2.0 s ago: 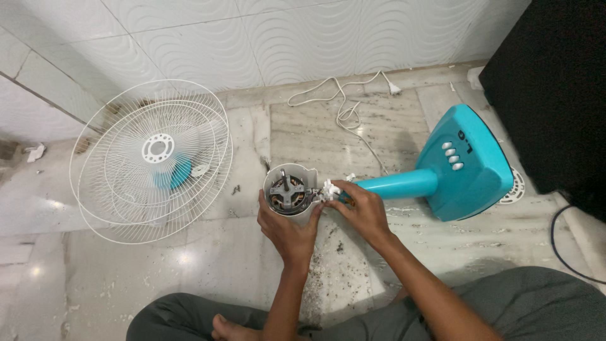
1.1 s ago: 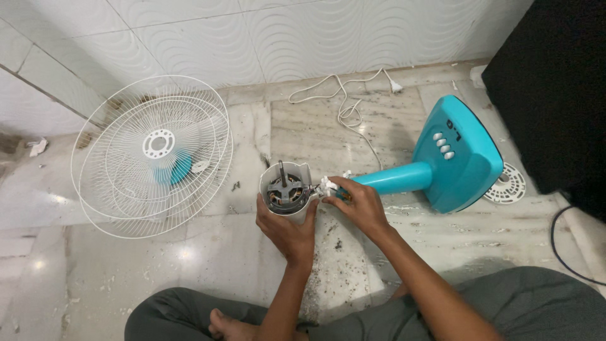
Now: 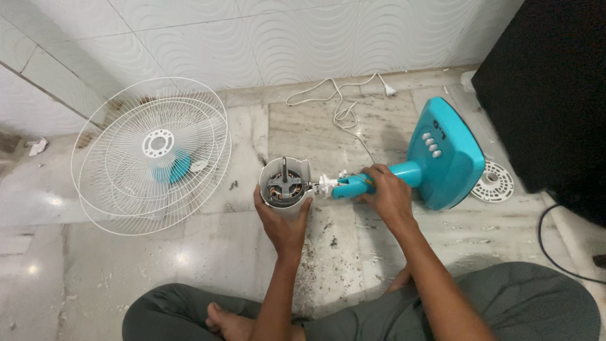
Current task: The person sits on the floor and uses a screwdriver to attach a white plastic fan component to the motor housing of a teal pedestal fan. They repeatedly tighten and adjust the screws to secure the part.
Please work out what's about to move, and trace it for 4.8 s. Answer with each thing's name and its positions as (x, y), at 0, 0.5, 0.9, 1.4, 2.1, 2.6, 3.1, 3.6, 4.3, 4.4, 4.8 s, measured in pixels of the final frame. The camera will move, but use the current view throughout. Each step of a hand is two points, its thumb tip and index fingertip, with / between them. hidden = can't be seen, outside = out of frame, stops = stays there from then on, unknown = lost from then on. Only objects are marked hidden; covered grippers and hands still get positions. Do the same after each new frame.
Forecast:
white perforated motor cover: (492, 181) (492, 181) (492, 181) (492, 181) (492, 181) (491, 169) (497, 162) (501, 117) (336, 186) (334, 190) (319, 191)
left hand: (311, 199)/(257, 185) (307, 198)/(257, 187) (310, 199)/(257, 185) (312, 199)/(259, 178) (307, 212)/(281, 207) (332, 232)/(325, 225) (339, 234)/(336, 228) (347, 234)/(345, 228) (322, 208)/(329, 195) (328, 209)/(329, 197) (310, 206)/(323, 203)
right hand: (359, 201)/(363, 172) (360, 201)/(365, 172) (361, 201)/(363, 174) (361, 189)/(369, 173) (387, 213)/(398, 211) (501, 173)/(506, 153) (501, 163)/(507, 153) (493, 128)/(515, 115) (351, 209)/(333, 195) (349, 210)/(332, 197) (346, 209)/(349, 187)

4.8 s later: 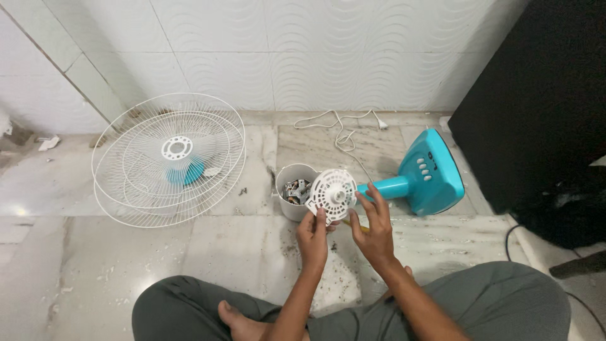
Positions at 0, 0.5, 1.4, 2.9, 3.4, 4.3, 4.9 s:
white perforated motor cover: (333, 194) (334, 200) (318, 191) (308, 185) (311, 192) (313, 184) (315, 183)
left hand: (321, 210)/(331, 209) (314, 211)/(322, 213) (296, 185)/(293, 182) (295, 193)/(285, 168) (297, 198)/(290, 174) (322, 190)/(313, 173) (318, 185)/(312, 180)
right hand: (352, 212)/(358, 193) (349, 202)/(361, 180) (320, 220)/(347, 182) (338, 206)/(343, 202) (335, 210)/(340, 202) (328, 209)/(330, 193) (327, 204)/(331, 189)

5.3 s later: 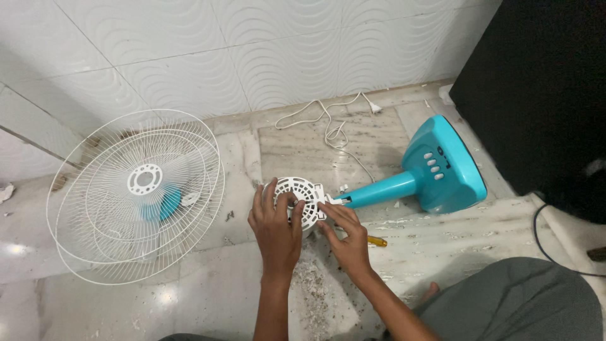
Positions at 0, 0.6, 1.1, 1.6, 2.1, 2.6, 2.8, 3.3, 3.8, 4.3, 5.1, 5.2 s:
left hand: (302, 203)/(294, 201) (291, 198)/(288, 196) (286, 198)/(282, 195) (288, 197)/(282, 195) (293, 200)/(284, 195) (289, 194)/(260, 180) (289, 200)/(261, 185) (289, 204)/(267, 194) (288, 202)/(265, 189) stops
right hand: (318, 225)/(319, 203) (312, 220)/(310, 197) (311, 221)/(303, 200) (310, 220)/(305, 198) (316, 224)/(304, 203) (316, 224)/(304, 203) (314, 228)/(304, 208) (312, 232)/(310, 220) (309, 232)/(309, 197) (310, 230)/(311, 185) (309, 225)/(308, 185) (311, 212)/(309, 185)

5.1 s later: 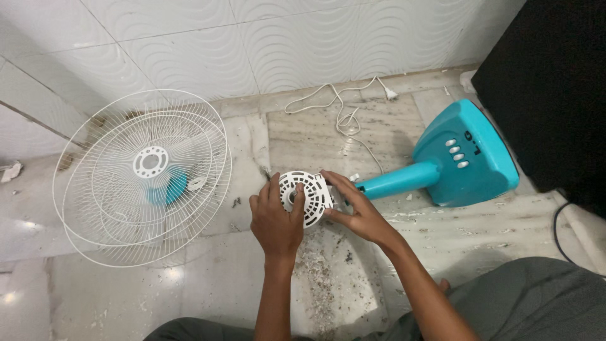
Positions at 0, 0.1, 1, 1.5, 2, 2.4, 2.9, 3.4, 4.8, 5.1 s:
left hand: (301, 187)/(278, 176) (302, 187)/(279, 177) (313, 197)/(272, 178) (282, 194)/(285, 183) (282, 193)/(282, 185) stops
right hand: (322, 215)/(322, 173) (325, 202)/(323, 173) (324, 183)/(321, 177) (310, 179)/(320, 188) (304, 183)/(319, 191) (302, 184)/(320, 192) (306, 180)/(315, 189) (322, 174)/(319, 190) (325, 182)/(316, 186) (325, 183)/(318, 182)

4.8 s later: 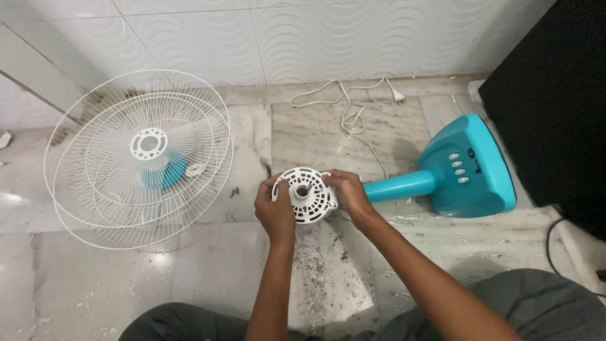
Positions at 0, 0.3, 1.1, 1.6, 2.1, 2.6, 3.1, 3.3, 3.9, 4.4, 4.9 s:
left hand: (283, 183)/(283, 177) (281, 182)/(282, 176) (284, 197)/(284, 182) (323, 224)/(283, 183) (322, 223)/(281, 185) (326, 221)/(283, 187) (327, 223)/(287, 187) (326, 223)/(287, 186) (327, 220)/(286, 186) (324, 220)/(278, 185) (297, 223)/(277, 177)
right hand: (326, 178)/(317, 182) (326, 180)/(319, 178) (332, 209)/(330, 178) (331, 214)/(331, 178) (333, 196)/(327, 180) (330, 202)/(321, 179) (338, 208)/(325, 182) (338, 210)/(326, 182) (336, 210)/(325, 178) (331, 193)/(329, 173) (305, 229)/(310, 206)

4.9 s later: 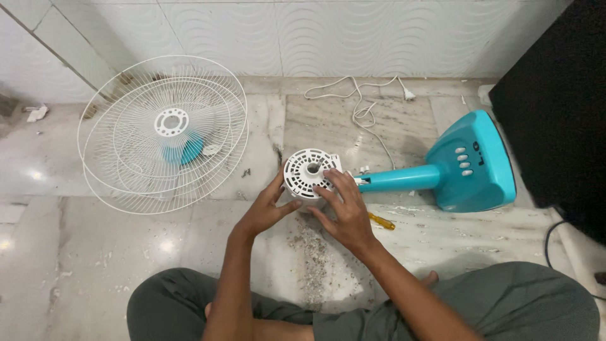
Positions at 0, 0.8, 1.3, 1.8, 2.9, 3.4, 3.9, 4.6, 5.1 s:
yellow screwdriver: (380, 221) (380, 221) (380, 221) (380, 221) (380, 221) (358, 220) (353, 199) (352, 195) (369, 182)
left hand: (304, 204)/(287, 160) (305, 197)/(295, 162) (300, 207)/(292, 161) (300, 182)/(296, 164) (296, 177)/(294, 162) (302, 177)/(284, 152) (311, 184)/(295, 152) stops
right hand: (311, 209)/(316, 186) (310, 201)/(312, 190) (308, 204)/(308, 194) (302, 204)/(305, 191) (354, 201)/(356, 196) (369, 232)/(368, 221) (357, 211)/(358, 200) (352, 208)/(352, 203) (361, 191)/(363, 183)

